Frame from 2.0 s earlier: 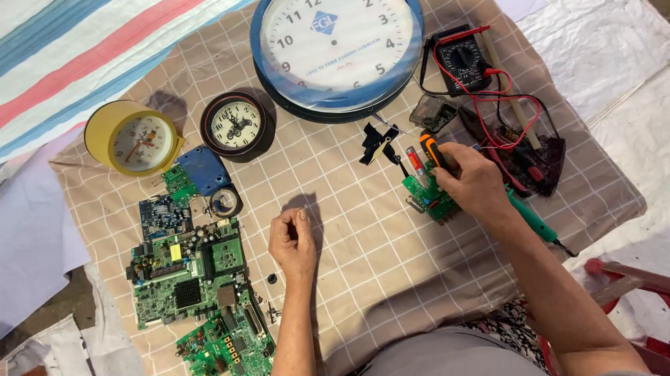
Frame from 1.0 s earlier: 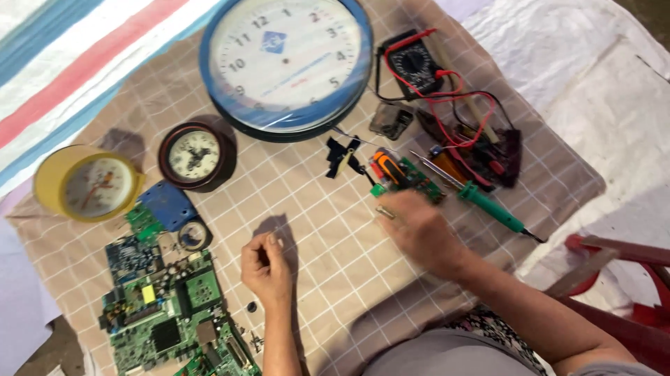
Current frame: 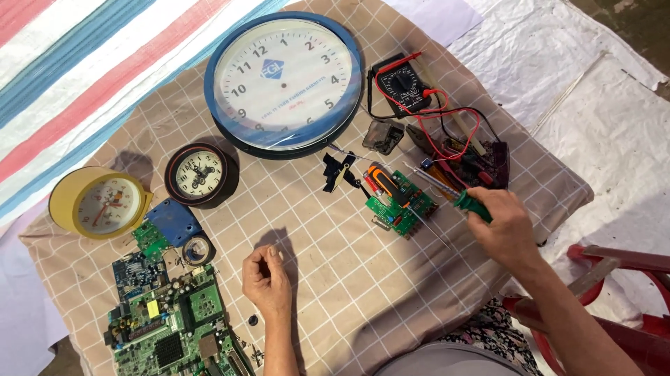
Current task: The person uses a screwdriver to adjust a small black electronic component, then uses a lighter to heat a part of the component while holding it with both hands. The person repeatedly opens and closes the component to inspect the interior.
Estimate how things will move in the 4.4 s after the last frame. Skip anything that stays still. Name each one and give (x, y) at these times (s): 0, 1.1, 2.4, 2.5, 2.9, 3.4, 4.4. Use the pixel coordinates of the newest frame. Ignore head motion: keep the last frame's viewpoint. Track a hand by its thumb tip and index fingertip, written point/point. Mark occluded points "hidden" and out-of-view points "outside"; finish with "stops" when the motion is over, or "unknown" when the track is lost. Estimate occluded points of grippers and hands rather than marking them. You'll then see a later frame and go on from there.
black clock movement with copper coil: (383, 137) (383, 137) (360, 208) (347, 242) (332, 270) (321, 267) (325, 268)
translucent grey plastic cover: (378, 136) (378, 136) (356, 208) (342, 243) (328, 273) (327, 257) (340, 226)
left hand: (271, 251)/(271, 250) (270, 250)/(270, 250) (281, 261)/(285, 250) (299, 254)/(318, 234) (303, 264)/(330, 252) (301, 263)/(322, 240) (303, 266)/(319, 239)
right hand: (473, 211)/(470, 190) (469, 216)/(465, 194) (364, 227)/(360, 195) (348, 265)/(344, 230) (332, 294)/(321, 262) (328, 280)/(324, 249) (332, 286)/(328, 277)

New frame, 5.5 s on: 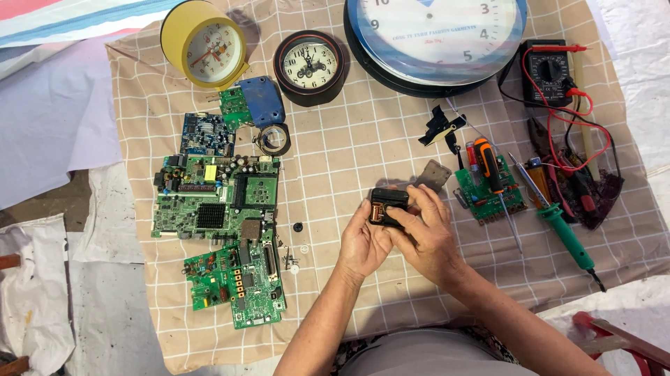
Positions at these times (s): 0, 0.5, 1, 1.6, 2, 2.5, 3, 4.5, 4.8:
orange and black screwdriver: (490, 170) (490, 170) (490, 170) (490, 170) (490, 170) (490, 170) (490, 170) (506, 247) (501, 243)
black clock movement with copper coil: (388, 208) (394, 205) (390, 208) (388, 212) (363, 193) (361, 198) (356, 199) (378, 197) (381, 198)
translucent grey plastic cover: (434, 175) (434, 175) (434, 175) (434, 175) (434, 175) (423, 182) (416, 169) stops
left hand: (367, 200)/(383, 187) (380, 200)/(399, 195) (390, 214)/(390, 202) (387, 215)/(386, 205) (367, 201)/(365, 185) (364, 206)/(366, 192) (358, 205)/(366, 191) (375, 207)/(375, 184) (375, 207)/(382, 185)
right hand: (389, 227)/(389, 211) (392, 226)/(396, 209) (388, 229)/(391, 210) (397, 238)/(400, 209) (463, 195)/(469, 180) (410, 196)/(418, 167) (395, 190)/(409, 157) (477, 245)/(491, 231) (470, 241)/(483, 227)

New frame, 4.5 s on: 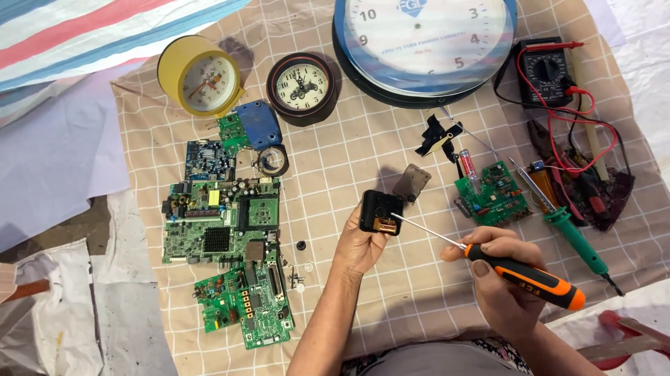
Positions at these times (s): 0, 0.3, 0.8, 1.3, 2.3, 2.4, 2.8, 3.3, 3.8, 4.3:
orange and black screwdriver: (508, 269) (501, 266) (495, 265) (487, 267) (481, 222) (481, 218) (464, 227) (461, 218) (547, 225) (504, 223)
left hand: (378, 223)/(377, 199) (378, 225)/(383, 201) (386, 226)/(388, 196) (384, 224)/(386, 203) (383, 223)/(390, 207) (384, 222)/(390, 207) (387, 223)/(389, 209) (387, 222)/(388, 209) (387, 223)/(386, 199) (384, 221)/(384, 194)
right hand: (479, 266)/(492, 252) (472, 262)/(483, 248) (464, 260)/(475, 251) (451, 262)/(463, 247) (471, 234)/(523, 198) (464, 232)/(538, 190) (459, 235)/(477, 210) (467, 231)/(516, 206) (577, 231)/(568, 234) (530, 232)/(586, 204)

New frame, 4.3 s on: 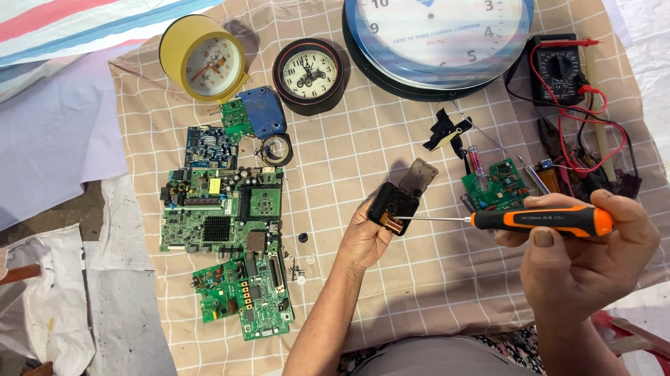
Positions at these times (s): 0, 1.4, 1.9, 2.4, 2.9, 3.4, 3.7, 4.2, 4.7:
orange and black screwdriver: (518, 220) (534, 212) (436, 224) (436, 219) (426, 224) stops
left hand: (388, 215)/(388, 188) (386, 215)/(385, 188) (392, 210)/(389, 198) (393, 212)/(392, 206) stops
right hand: (544, 229)/(605, 203) (571, 214)/(612, 187) (411, 231)/(407, 222) (416, 222)/(415, 223) (411, 223)/(410, 223) (410, 221)/(408, 218) (417, 221)/(415, 221) (411, 224)/(410, 223) (408, 223)/(407, 218)

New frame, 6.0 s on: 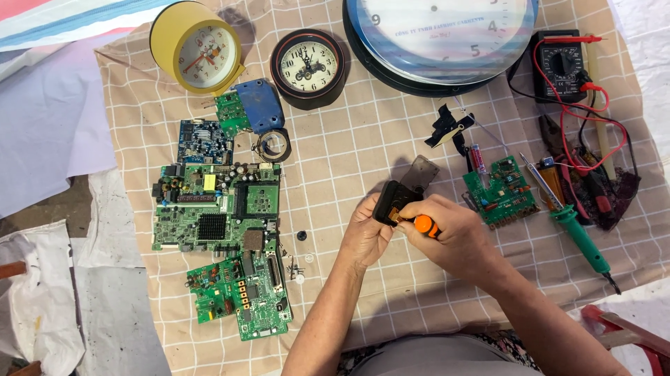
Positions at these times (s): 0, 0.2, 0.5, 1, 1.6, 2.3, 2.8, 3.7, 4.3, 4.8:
orange and black screwdriver: (423, 225) (420, 225) (417, 223) (415, 223) (409, 223) (452, 219) (441, 230) (427, 233) (434, 235) (434, 231)
left hand: (390, 208)/(389, 204) (391, 209)/(391, 205) (391, 208)/(392, 205) (390, 207)/(391, 204) (390, 206)/(393, 201) (390, 206)/(391, 198) (374, 220)/(363, 202) (397, 223)/(384, 205) (401, 223)/(385, 199) (383, 209)/(373, 189)
right hand: (405, 226)/(403, 214) (403, 226)/(404, 214) (403, 228)/(404, 216) (404, 227)/(404, 213) (404, 231)/(404, 215) (418, 207)/(420, 204) (413, 203)/(416, 197) (405, 205)/(408, 200) stops

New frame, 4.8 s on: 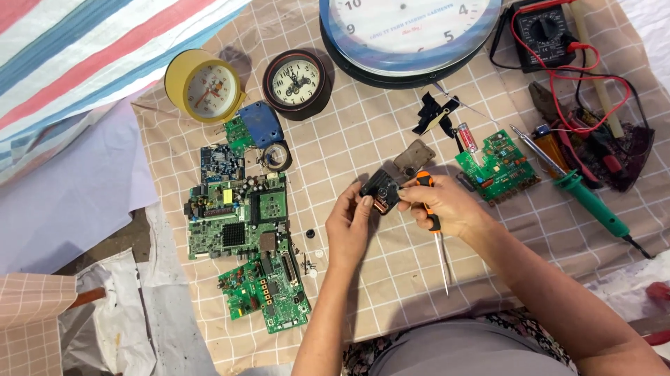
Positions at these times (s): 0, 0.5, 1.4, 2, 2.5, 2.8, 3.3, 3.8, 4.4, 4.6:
orange and black screwdriver: (432, 216) (436, 223) (448, 168) (455, 166) stops
orange lighter: (550, 148) (550, 148) (550, 148) (550, 148) (547, 138) (547, 135) (473, 191) (407, 203) (405, 200) (401, 203)
left hand: (373, 200)/(363, 184) (379, 203)/(373, 198) (360, 228)/(355, 218) (362, 234)/(362, 226) (387, 235)/(341, 204) (385, 221)/(355, 190) (394, 215)/(359, 187) (393, 215)/(356, 191) stops
right hand: (401, 195)/(402, 190) (401, 200)/(401, 194) (447, 173)/(450, 143) (574, 162)/(571, 153) (550, 149)/(549, 127) (549, 145)/(548, 123) (479, 162)/(462, 157) (408, 214)/(396, 189) (402, 185)/(413, 215) (394, 189)/(409, 214)

